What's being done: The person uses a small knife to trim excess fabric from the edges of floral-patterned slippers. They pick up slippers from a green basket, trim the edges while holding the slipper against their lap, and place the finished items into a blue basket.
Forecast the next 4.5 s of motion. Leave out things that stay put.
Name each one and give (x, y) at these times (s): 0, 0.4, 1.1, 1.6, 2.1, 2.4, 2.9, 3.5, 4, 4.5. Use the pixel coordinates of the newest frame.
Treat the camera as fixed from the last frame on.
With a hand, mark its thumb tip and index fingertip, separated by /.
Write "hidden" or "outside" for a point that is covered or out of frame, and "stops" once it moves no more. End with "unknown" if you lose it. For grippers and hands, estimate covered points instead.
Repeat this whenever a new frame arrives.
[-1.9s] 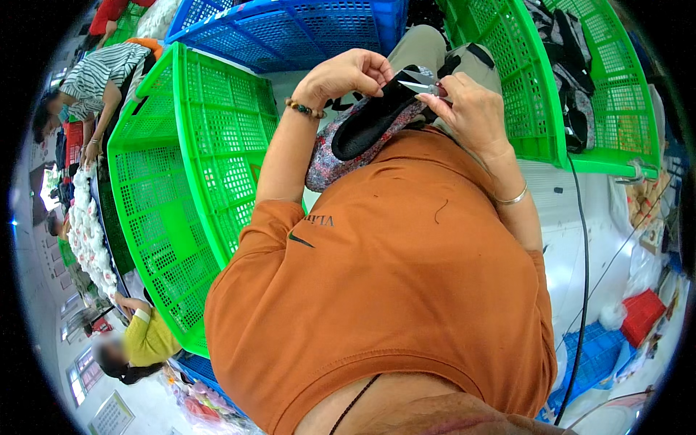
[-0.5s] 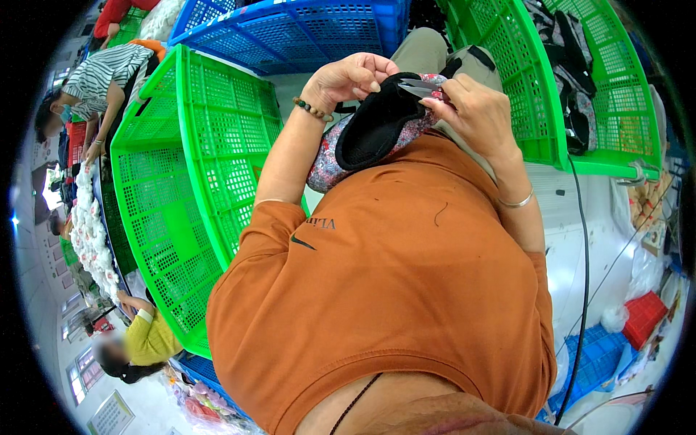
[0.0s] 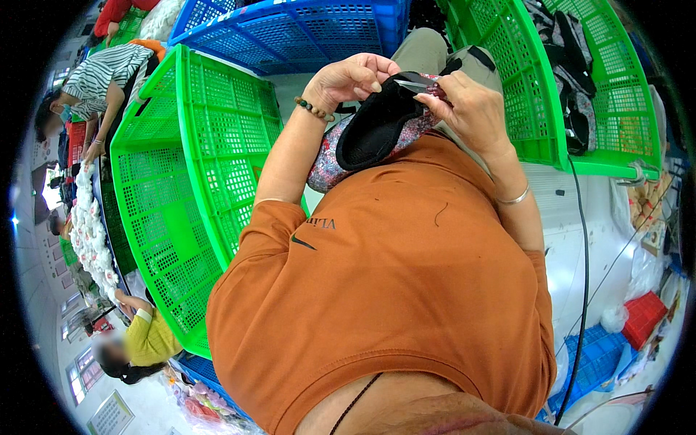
small metal thread snips: (424, 86) (428, 93) (427, 89) (427, 89) (423, 83) (406, 92) (417, 39) (424, 87) (450, 69) (466, 83)
left hand: (377, 86)/(398, 76) (375, 83)/(398, 74) (377, 85)/(399, 76) (371, 85)/(399, 75) (377, 84)/(407, 74) (377, 82)/(403, 73) (379, 84)/(402, 71) (380, 84)/(402, 75) (378, 86)/(400, 76) outside
right hand: (423, 99)/(442, 88) (431, 107)/(451, 94) (427, 103)/(447, 90) (427, 103)/(448, 93) (422, 97)/(444, 85) (398, 111)/(416, 91) (408, 53)/(417, 55) (423, 96)/(449, 92) (445, 85)/(467, 94) (463, 90)/(477, 96)

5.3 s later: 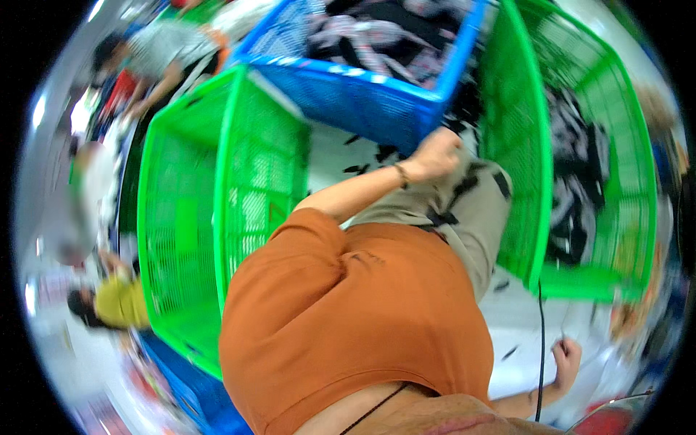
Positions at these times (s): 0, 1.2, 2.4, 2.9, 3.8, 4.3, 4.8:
bunch of floral slippers with black soles: hidden hidden (569, 234) (566, 227) (559, 233) (562, 231) (544, 154)
left hand: (452, 154)/(456, 147) (447, 157)/(450, 146) (449, 136)/(457, 124) (444, 145)/(449, 124) (452, 136)/(453, 121) (446, 134)/(448, 121) (496, 90)/(501, 82)
right hand: (555, 348)/(559, 353) (587, 196)/(585, 200) (568, 248)/(567, 260) (557, 232)/(552, 240) (554, 236)/(547, 249) (554, 233)/(548, 241) (534, 175)/(538, 178)

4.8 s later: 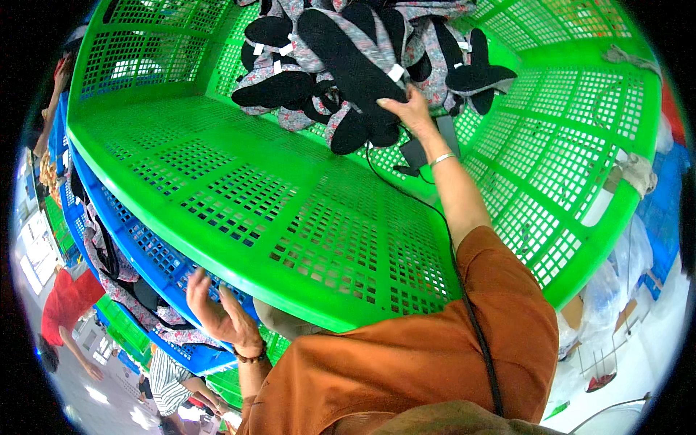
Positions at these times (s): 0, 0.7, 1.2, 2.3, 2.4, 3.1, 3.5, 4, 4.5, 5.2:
bunch of floral slippers with black soles: (353, 63) (265, 63) (260, 62) (208, 61) (207, 59) (217, 62) (227, 67) (264, 72) (204, 196) (295, 364)
bunch of floral slippers with black soles: (478, 74) (478, 74) (478, 74) (477, 74) (478, 74) (472, 87) (464, 85) (468, 77) (421, 63) (637, 266)
left hand: (223, 286)/(208, 277) (217, 84)/(248, 48) (240, 59)/(256, 51) (182, 56)/(199, 47) (180, 56)/(198, 45) (189, 50)/(205, 41) (189, 46)/(203, 36) (167, 19)/(191, 10) (71, 235)/(79, 221) (305, 394)/(290, 363)
right hand: (383, 100)/(390, 86) (283, 110)/(290, 59) (327, 111)/(329, 86) (477, 84)/(474, 94) (479, 83)/(476, 91) (464, 90)/(461, 97) (454, 87)/(446, 93) (450, 81)/(445, 83) (409, 78)/(414, 80) (600, 333)/(616, 303)

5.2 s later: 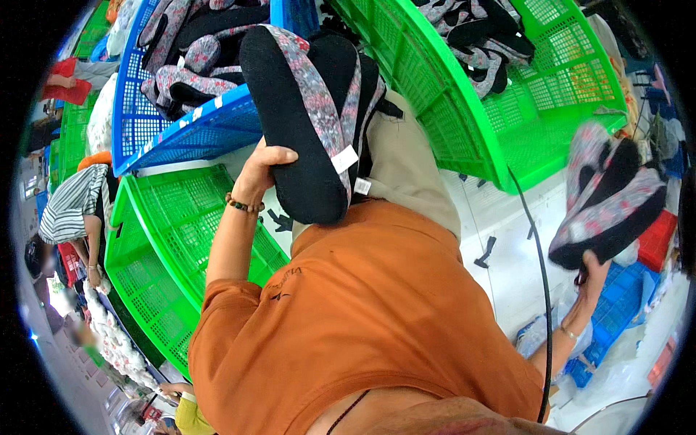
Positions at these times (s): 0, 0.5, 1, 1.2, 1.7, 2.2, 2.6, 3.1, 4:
small metal thread snips: hidden hidden hidden hidden (401, 172) (415, 176) (431, 181) (378, 217) (344, 155)
bunch of floral slippers with black soles: (313, 117) (272, 148) (210, 191) (199, 203) (206, 219) (363, 144) (379, 139) (364, 168) (340, 174)
bunch of floral slippers with black soles: (607, 201) (492, 267) (423, 225) (368, 190) (344, 174) hidden hidden hidden hidden
floral slipper with black lining: (299, 125) (260, 145) (205, 192) (199, 206) (191, 209) (334, 134) (367, 113) (326, 144) (294, 169)
floral slipper with black lining: hidden hidden hidden hidden (201, 219) (356, 184) (355, 209) (352, 253) (302, 297)
left hand: (289, 156)/(300, 124) (255, 177)/(268, 148) (206, 214)/(215, 194) (200, 225)/(206, 203) (190, 240)/(195, 192) (308, 133)/(338, 120) (352, 116)/(374, 112) (312, 140)/(312, 94) (292, 173)/(305, 132)
right hand: (586, 254)/(593, 237) (504, 307)/(516, 285) (480, 259)/(493, 238) (423, 219)/(445, 196) (380, 190)/(406, 185) (423, 164)/(441, 176) (403, 185)/(431, 157) (372, 217)/(369, 196) (356, 157)/(361, 155)

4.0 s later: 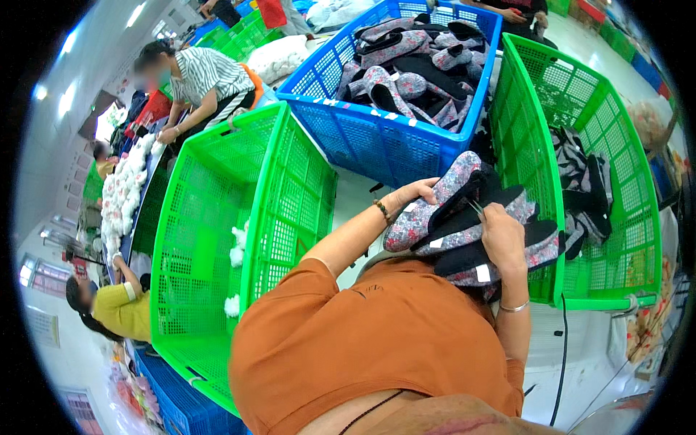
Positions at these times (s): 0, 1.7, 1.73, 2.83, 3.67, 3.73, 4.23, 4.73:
small metal thread snips: (480, 212) (514, 207) (512, 207) (578, 283) (556, 278) (554, 277) (541, 274) (545, 269)
bunch of floral slippers with black soles: (468, 223) (498, 251) (498, 251) (498, 251) (489, 243) stops
floral slipper with black lining: (433, 202) (440, 215) (439, 214) (457, 211) (435, 201) (436, 201) (440, 192) (431, 199)
left hand: (434, 201)/(455, 186) (420, 211)/(461, 214) (417, 211)/(458, 213) (454, 201)/(492, 215) (429, 191)/(472, 191) (427, 188)/(470, 187) (435, 175)/(472, 186) (429, 185)/(455, 201)
right hand: (486, 218)/(489, 219) (501, 198)/(507, 178) (502, 198)/(507, 180) (576, 270)/(573, 263) (527, 271)/(528, 261) (527, 269)/(528, 260) (531, 264)/(527, 273) (539, 269)/(538, 281)

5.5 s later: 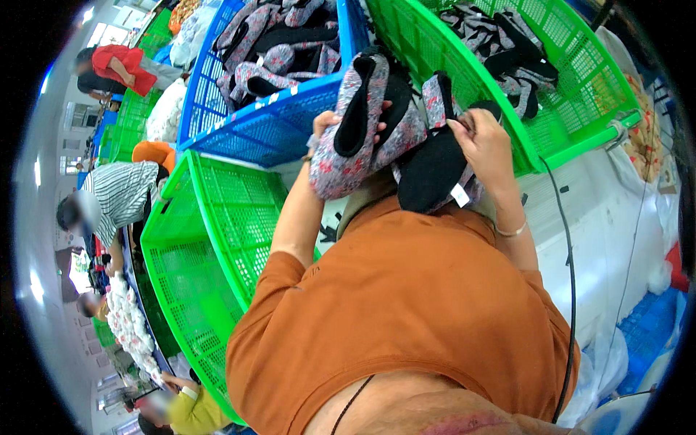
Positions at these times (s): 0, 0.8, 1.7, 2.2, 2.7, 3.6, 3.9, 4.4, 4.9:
small metal thread snips: (464, 123) (422, 103) (386, 110) (390, 102) (395, 90) (345, 161) (372, 130) (386, 189) (377, 189)
bunch of floral slippers with black soles: (433, 150) (431, 168) stops
floral slipper with black lining: (350, 125) (310, 150) (312, 163) (289, 164) (320, 171) (325, 214) (344, 229) (349, 221) (359, 223)
floral slipper with black lining: (398, 122) (388, 123) (370, 130) (387, 114) stops
left hand: (334, 116)/(383, 104) (291, 147)/(345, 124) (288, 163)/(341, 134) (265, 173)/(306, 124) (295, 174)/(352, 143) (333, 216)/(328, 195) (342, 222)/(345, 206) (334, 193)/(338, 187) (331, 175)/(354, 163)
right hand: (454, 124)/(467, 123) (439, 105)/(427, 98) (399, 110)/(389, 99) (439, 98)/(438, 88) (381, 102)/(379, 75) (330, 177)/(333, 174) (354, 154)/(352, 152) (377, 200)/(395, 195) (378, 201)/(394, 181)

